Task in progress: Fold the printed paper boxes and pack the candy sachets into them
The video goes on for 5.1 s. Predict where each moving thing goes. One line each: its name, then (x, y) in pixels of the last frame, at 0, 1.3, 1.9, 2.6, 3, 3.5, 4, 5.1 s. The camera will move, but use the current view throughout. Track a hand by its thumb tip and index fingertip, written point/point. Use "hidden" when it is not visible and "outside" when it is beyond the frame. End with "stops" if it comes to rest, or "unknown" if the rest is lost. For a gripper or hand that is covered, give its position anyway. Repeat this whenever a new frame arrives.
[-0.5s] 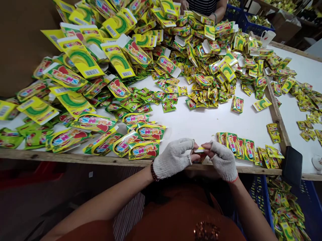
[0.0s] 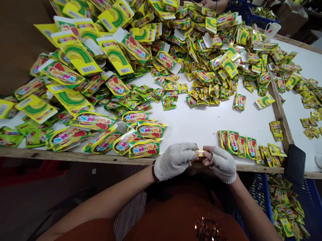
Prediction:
yellow-green printed candy box: (144, 149) (195, 145) (197, 150) (197, 153) (202, 153) (261, 150) stops
yellow-green printed candy box: (126, 142) (126, 142) (126, 142) (126, 142) (126, 142) (137, 115) (199, 146) (191, 152)
left hand: (197, 158)/(200, 162) (190, 144)/(184, 136) (197, 142)/(195, 131) (195, 147)/(195, 150) (189, 146)/(193, 143) (157, 127)/(157, 127) (197, 146)/(193, 135) (191, 140)/(190, 142)
right hand: (206, 158)/(202, 152) (223, 145)/(223, 142) (206, 144)/(206, 142) (205, 147)/(201, 148) (211, 148)/(205, 147) (266, 139)/(261, 140) (207, 148)/(210, 143) (198, 143)/(196, 144)

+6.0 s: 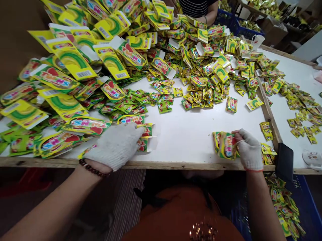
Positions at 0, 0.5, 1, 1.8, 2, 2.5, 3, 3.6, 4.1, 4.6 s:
yellow-green printed candy box: (138, 145) (160, 143) (186, 152) (191, 153) (190, 153) (204, 151) (244, 146) hidden hidden hidden
yellow-green printed candy box: (143, 130) (143, 130) (143, 130) (143, 130) (143, 130) (143, 130) (156, 130) (190, 151) (189, 153) (191, 155)
left hand: (140, 138)/(143, 136) (160, 143)/(160, 142) (185, 147)/(187, 144) (191, 141)/(190, 143) (189, 144)/(190, 147) (177, 141)/(179, 136) (155, 131)/(151, 133) (189, 147)/(189, 143) (190, 148)/(190, 149) (188, 161)/(191, 159)
right hand: (234, 135)/(229, 135) (198, 146)/(195, 143) (193, 148)/(195, 141) (197, 143)/(196, 144) (198, 144)/(195, 145) (211, 144)/(207, 144) (249, 139)/(249, 133) (198, 146)/(195, 144) (197, 147)/(192, 147) (199, 156)/(191, 154)

